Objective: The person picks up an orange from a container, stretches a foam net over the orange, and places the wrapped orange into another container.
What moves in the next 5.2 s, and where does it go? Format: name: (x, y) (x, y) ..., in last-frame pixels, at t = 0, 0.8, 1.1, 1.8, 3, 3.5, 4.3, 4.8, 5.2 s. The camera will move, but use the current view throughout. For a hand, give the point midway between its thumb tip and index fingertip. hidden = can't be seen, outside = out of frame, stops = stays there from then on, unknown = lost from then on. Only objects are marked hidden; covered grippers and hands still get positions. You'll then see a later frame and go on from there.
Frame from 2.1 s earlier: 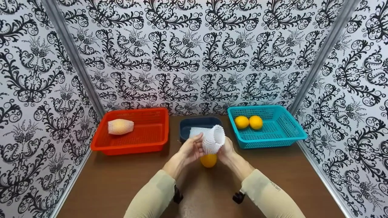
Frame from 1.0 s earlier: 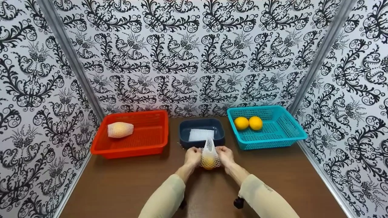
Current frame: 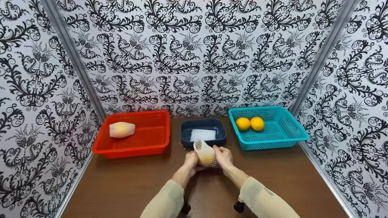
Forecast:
orange: (207, 158) (203, 152) (201, 151) (208, 145) (200, 144) (190, 135) (157, 122) (152, 129) (152, 130)
white foam net: (206, 154) (203, 154) (201, 153) (208, 148) (201, 146) (191, 136) (156, 121) (150, 128) (150, 130)
left hand: (200, 154) (202, 153) (199, 152) (199, 145) (195, 144) (172, 149) (150, 148) stops
right hand: (216, 152) (212, 150) (212, 148) (212, 146) (206, 145) (194, 136) (158, 124) (153, 130) (155, 131)

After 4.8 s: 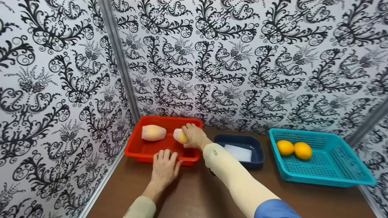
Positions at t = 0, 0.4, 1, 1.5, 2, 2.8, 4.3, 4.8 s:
left hand: (180, 160) (180, 159) (179, 159) (196, 159) (223, 164) (260, 170) (289, 174) (289, 175)
right hand: (184, 138) (185, 140) (190, 140) (214, 152) (269, 151) (302, 155) (302, 147) (305, 155)

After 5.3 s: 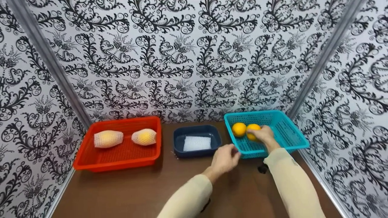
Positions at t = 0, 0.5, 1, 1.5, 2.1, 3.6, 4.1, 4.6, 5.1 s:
orange: (253, 131) (235, 137) (211, 161) (209, 180) (207, 185) (208, 179) (206, 180) (208, 187) (210, 194)
left hand: (240, 155) (224, 144) (209, 153) (209, 171) (202, 163) (195, 147) (195, 142) (195, 136) (192, 138)
right hand: (255, 131) (234, 132) (212, 155) (207, 172) (207, 174) (210, 177) stops

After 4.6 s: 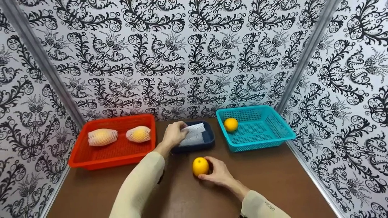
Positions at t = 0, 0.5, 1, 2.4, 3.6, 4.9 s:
orange: (201, 167) (202, 172) (187, 183) (187, 183) (187, 183) (184, 174)
white foam net: (193, 131) (191, 136) (190, 137) (188, 160) stops
left hand: (188, 131) (186, 133) (184, 134) (184, 149) (184, 152) (180, 158)
right hand: (202, 169) (203, 170) (202, 168) (200, 153) (195, 150) (197, 154)

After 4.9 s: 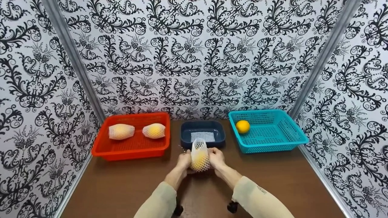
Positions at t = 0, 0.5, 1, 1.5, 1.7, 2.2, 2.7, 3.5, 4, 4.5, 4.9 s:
orange: (200, 160) (202, 157) (202, 158) (208, 157) (210, 157) (213, 158) (212, 159) (190, 149) (160, 139) (134, 133) (126, 136)
white foam net: (199, 156) (202, 156) (201, 158) (206, 157) (208, 158) (212, 157) (210, 156) (191, 147) (162, 136) (135, 131) (128, 135)
left hand: (192, 154) (197, 151) (196, 150) (199, 155) (196, 154) (204, 152) (205, 154) (192, 148) (161, 139) (133, 136) (125, 141)
right hand: (208, 153) (208, 153) (209, 154) (206, 153) (210, 152) (216, 147) (213, 148) (199, 146) (177, 151) (166, 152) (162, 152)

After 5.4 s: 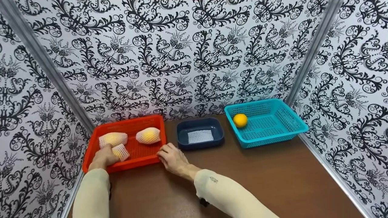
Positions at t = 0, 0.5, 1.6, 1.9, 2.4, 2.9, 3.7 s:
orange: (118, 154) (116, 153) (110, 159) stops
white foam net: (120, 153) (119, 152) (111, 159) stops
left hand: (117, 156) (117, 154) (139, 145) (154, 145) (180, 144) (212, 147) (241, 145)
right hand: (159, 158) (159, 157) (177, 150) (193, 140) (223, 128) (242, 124) (247, 124)

